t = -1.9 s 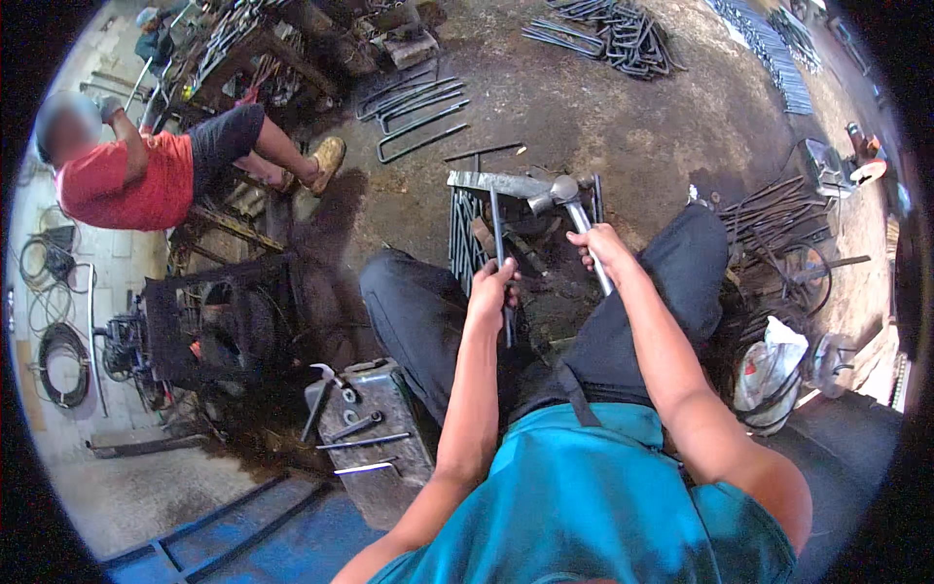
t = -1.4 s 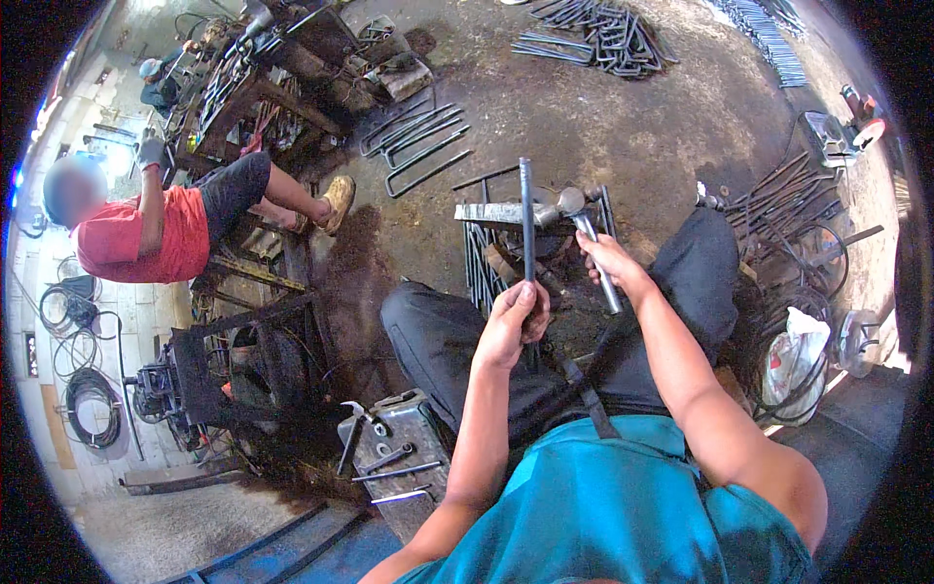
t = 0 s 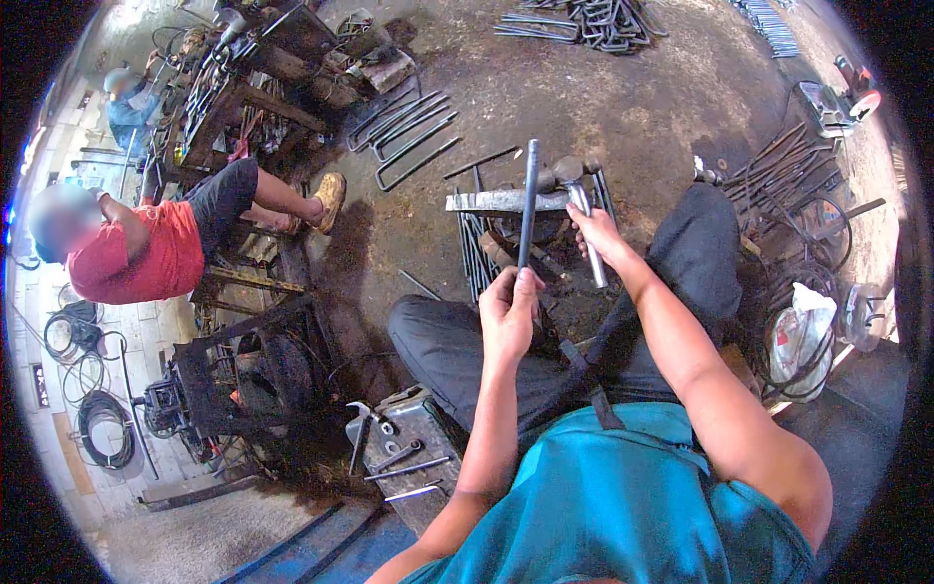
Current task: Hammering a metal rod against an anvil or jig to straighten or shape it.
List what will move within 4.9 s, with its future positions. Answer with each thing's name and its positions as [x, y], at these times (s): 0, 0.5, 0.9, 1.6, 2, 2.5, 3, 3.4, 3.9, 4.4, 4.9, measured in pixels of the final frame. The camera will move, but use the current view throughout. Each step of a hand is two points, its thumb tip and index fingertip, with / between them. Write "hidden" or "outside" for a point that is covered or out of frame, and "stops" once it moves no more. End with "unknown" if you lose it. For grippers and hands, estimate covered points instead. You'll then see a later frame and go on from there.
straight steel rod: [527, 238] [511, 240] [519, 242] [514, 245] [518, 244] [540, 247] [543, 250] stops
metal-handled ball-peen hammer: [581, 209] [580, 208] [570, 208] [572, 204] [575, 203] [573, 201] [590, 200] [585, 219] [596, 227] [583, 205] [584, 215]
left hand: [527, 269]/[539, 289] [507, 267]/[535, 298] [499, 270]/[536, 313] [505, 270]/[536, 313] [518, 266]/[539, 296] [539, 248]/[547, 275] [541, 253]/[549, 282] [545, 256]/[549, 282] [544, 255]/[559, 279] [549, 260]/[564, 293] [545, 257]/[558, 292]
right hand: [569, 206]/[577, 229] [566, 213]/[574, 229] [556, 227]/[570, 233] [557, 221]/[570, 229] [561, 220]/[572, 230] [560, 222]/[570, 227] [579, 234]/[590, 233] [582, 236]/[585, 232] [578, 243]/[591, 246] [563, 239]/[577, 236] [569, 240]/[580, 235]

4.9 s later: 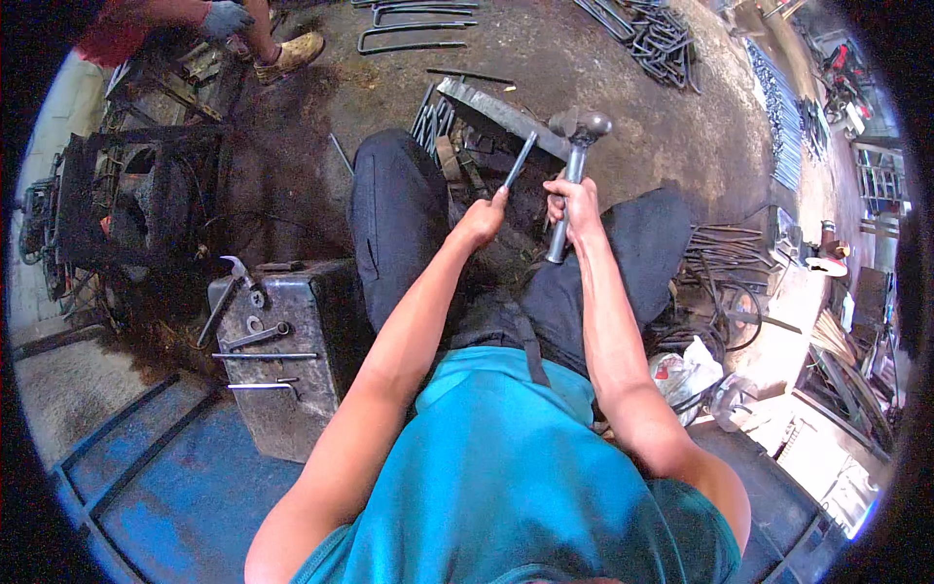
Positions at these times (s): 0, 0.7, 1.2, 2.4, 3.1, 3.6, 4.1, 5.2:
metal-handled ball-peen hammer: [575, 168] [577, 175] [596, 142] [563, 151] [771, 50] [577, 163] [666, 113] [750, 101]
left hand: [506, 186]/[496, 225] [513, 187]/[503, 219] [515, 188]/[502, 218] [512, 184]/[499, 211] [502, 185]/[487, 212] [500, 183]/[487, 213] [503, 183]/[499, 220] [506, 191]/[493, 205]
right hand: [549, 181]/[560, 183] [553, 190]/[563, 193] [557, 163]/[569, 162] [544, 157]/[560, 167] [753, 52]/[729, 50] [548, 175]/[560, 187] [624, 126]/[634, 131] [704, 112]/[711, 115]

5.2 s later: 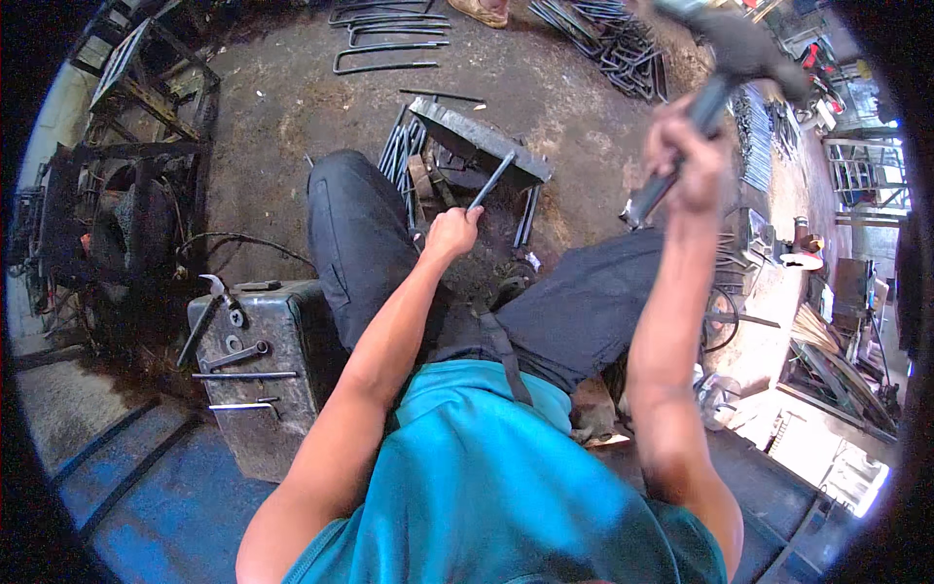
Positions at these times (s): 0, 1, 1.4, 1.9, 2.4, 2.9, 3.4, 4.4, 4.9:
straight steel rod: [476, 204] [472, 179] [463, 157] [480, 144] [478, 146] [437, 166] [475, 149] [503, 162] [458, 119]
metal-handled ball-peen hammer: [708, 102] [561, 186] [536, 185] [530, 185] [530, 186] [534, 182] [534, 181] [534, 179] [529, 174]
left hand: [477, 206]/[464, 221] [471, 194]/[456, 205] [463, 183]/[451, 189] [472, 175]/[460, 182] [477, 175]/[474, 187] [459, 168]/[457, 171] [474, 146]/[493, 144] [508, 192]/[512, 152] [469, 120]/[466, 119]
right hand: [663, 117]/[670, 119] [537, 203]/[551, 208] [510, 193]/[516, 198] [512, 186]/[512, 199] [513, 184]/[512, 198] [520, 179]/[520, 193] [516, 180]/[517, 193] [517, 179]/[517, 193] [511, 174]/[514, 188]

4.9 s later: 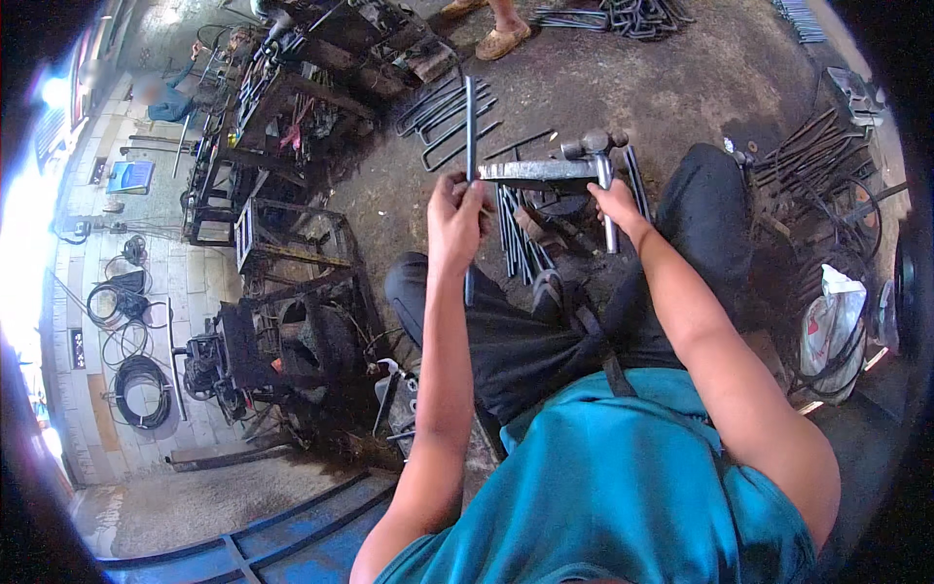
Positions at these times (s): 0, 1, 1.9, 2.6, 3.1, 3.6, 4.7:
straight steel rod: [471, 184] [525, 187] [565, 231] [591, 217] [597, 222] [595, 219] [588, 223]
metal-handled ball-peen hammer: [604, 175] [608, 176] [597, 178] [607, 178] [616, 200] [604, 198] [579, 149]
left hand: [477, 181]/[480, 180] [526, 180]/[530, 200] [560, 213]/[574, 234] [580, 204]/[603, 220] [587, 214]/[605, 228] [580, 212]/[603, 234] [597, 227]/[593, 233]
right hand: [588, 185]/[601, 194] [592, 193]/[603, 198] [589, 196]/[602, 193] [608, 202]/[616, 195] [609, 220]/[622, 214] [596, 218]/[606, 217] [564, 172]/[574, 168]

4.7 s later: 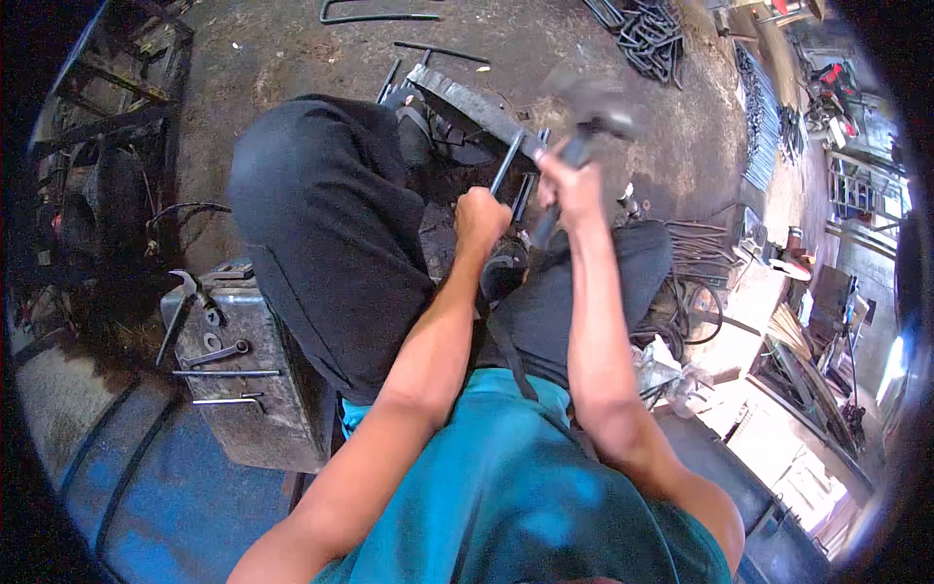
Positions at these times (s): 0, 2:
straight steel rod: [492, 194] [470, 193]
left hand: [501, 206]/[489, 206] [479, 198]/[472, 193]

